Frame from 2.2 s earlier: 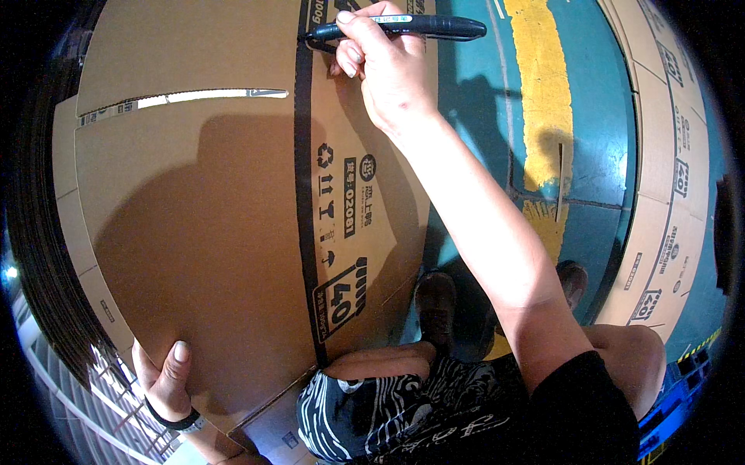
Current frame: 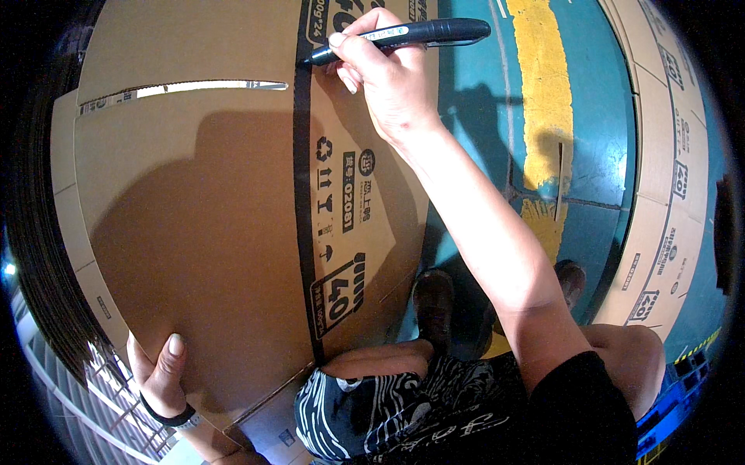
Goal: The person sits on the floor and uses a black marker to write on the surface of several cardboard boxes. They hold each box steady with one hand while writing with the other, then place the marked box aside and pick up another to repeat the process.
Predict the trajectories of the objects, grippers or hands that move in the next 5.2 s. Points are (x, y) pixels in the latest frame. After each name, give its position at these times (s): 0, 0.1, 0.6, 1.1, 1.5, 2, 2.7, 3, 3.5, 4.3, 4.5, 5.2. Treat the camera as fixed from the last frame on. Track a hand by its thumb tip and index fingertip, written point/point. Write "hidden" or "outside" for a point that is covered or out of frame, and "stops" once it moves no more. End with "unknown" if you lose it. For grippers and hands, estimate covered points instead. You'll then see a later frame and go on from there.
black marker: (398, 36) (398, 36) (396, 42) (395, 45) (393, 49) (392, 53) (391, 58) (392, 57) (391, 52) (397, 81) stops
right hand: (335, 40)/(353, 44) (334, 42)/(351, 44) (330, 53)/(345, 56) (328, 59)/(344, 61) (325, 65)/(344, 68) unknown

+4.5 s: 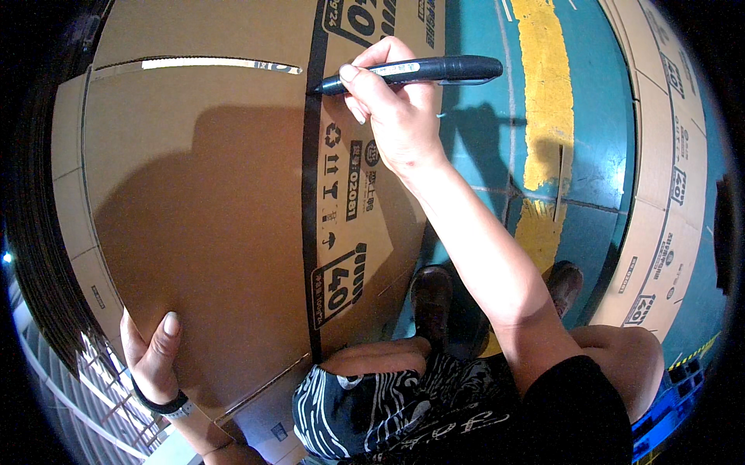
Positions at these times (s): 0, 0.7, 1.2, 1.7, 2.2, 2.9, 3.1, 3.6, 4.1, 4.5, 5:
black marker: (407, 71) (409, 72) (406, 76) (403, 82) (399, 87) (397, 90) (405, 85) (446, 97) (484, 91) (468, 68) (463, 58)
flattened printed cardboard box: (270, 181) (272, 181) (270, 182) (271, 182) (270, 182) (270, 184) (275, 183) (273, 199) (284, 200) (312, 203) (307, 200)
right hand: (345, 75)/(362, 77) (343, 76)/(361, 80) (339, 83)/(356, 84) (336, 92)/(355, 95) (332, 100)/(350, 103) (332, 101)/(348, 101) (350, 91)/(366, 94) (400, 97)/(410, 101) (444, 82)/(454, 89) (422, 52)/(433, 61) (410, 44)/(423, 53)

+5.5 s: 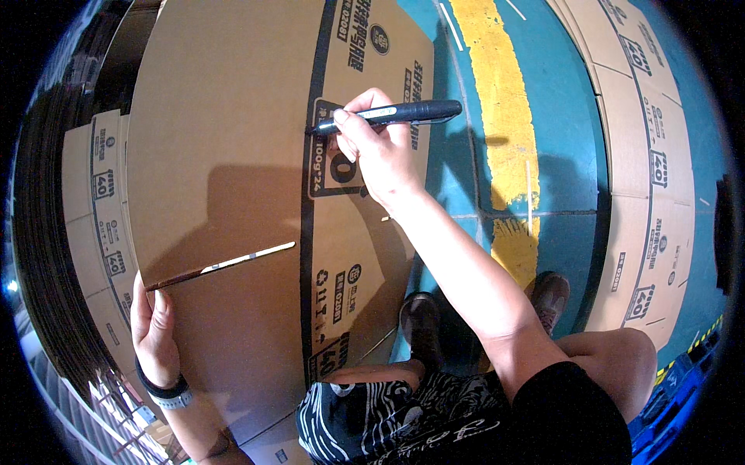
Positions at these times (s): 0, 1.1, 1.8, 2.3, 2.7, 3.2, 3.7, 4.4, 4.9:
black marker: (385, 116) (386, 112) (390, 105) (390, 103) (393, 103) (431, 95) (519, 97) (506, 142) (470, 177)
flattened printed cardboard box: (286, 244) hidden (287, 245) (287, 245) (287, 244) (283, 243) (293, 230) (304, 266) (292, 241)
right hand: (339, 115)/(351, 118) (340, 110)/(350, 115) (346, 99)/(357, 107) (347, 96)/(358, 104) (359, 91)/(366, 102) (406, 81)/(408, 90) (511, 70)/(490, 65) (483, 130)/(487, 120) (457, 169)/(473, 160)

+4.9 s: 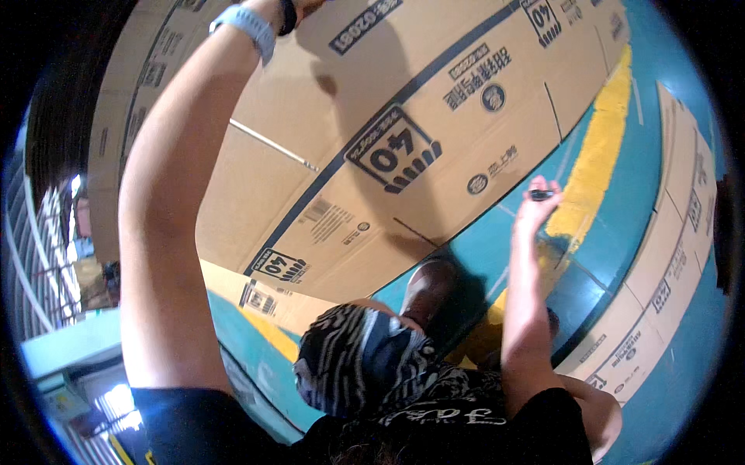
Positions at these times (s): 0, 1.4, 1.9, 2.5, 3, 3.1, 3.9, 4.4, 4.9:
black marker: (540, 194) (654, 212) (524, 334) (485, 393) (482, 394) (483, 394) (487, 390) (488, 388) (489, 384)
flattened printed cardboard box: (402, 134) (475, 204) (470, 244) (461, 257) stops
left hand: outside (353, 133)/(366, 127) (335, 167)/(349, 154) (332, 173)/(352, 162) stops
right hand: (535, 181)/(549, 184) (648, 191)/(633, 164) (474, 346)/(491, 340) (443, 387)/(457, 384) (441, 383)/(454, 379) (441, 381)/(456, 378) (446, 376)/(466, 375) stops

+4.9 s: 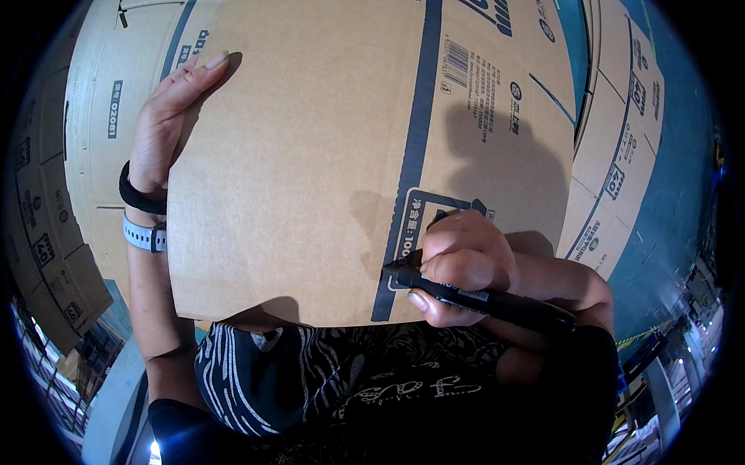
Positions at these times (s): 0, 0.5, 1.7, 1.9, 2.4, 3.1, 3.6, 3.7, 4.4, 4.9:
black marker: (480, 299) (499, 282) (490, 285) (490, 283) (492, 279) (496, 263) (500, 255) (502, 254) (503, 244) (506, 236)
right hand: (421, 298)/(445, 294) (437, 270)/(456, 276) (426, 283)/(453, 282) (427, 279)/(453, 278) (425, 269)/(464, 271) (433, 262)/(452, 250) (436, 253)/(463, 239) (436, 252)/(457, 233) (437, 245)/(455, 222) (438, 233)/(455, 210)

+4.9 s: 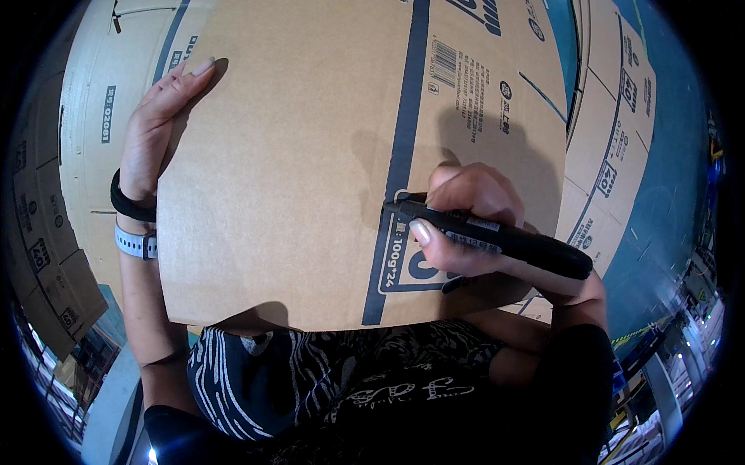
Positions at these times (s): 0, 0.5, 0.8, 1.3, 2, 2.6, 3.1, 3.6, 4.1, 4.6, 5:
black marker: (489, 236) (491, 226) (491, 221) (495, 213) (496, 197) (498, 186) (514, 147) (526, 11) outside stops
flattened printed cardboard box: (374, 145) (374, 145) (374, 146) (375, 146) (376, 146) (376, 145) (378, 142) (383, 123) stops
right hand: (420, 235)/(436, 212) (422, 226)/(440, 202) (421, 219)/(444, 194) (424, 208)/(450, 187) (426, 197)/(452, 175) (431, 190)/(454, 163) (449, 147)/(467, 140) outside/(479, 4) outside outside outside

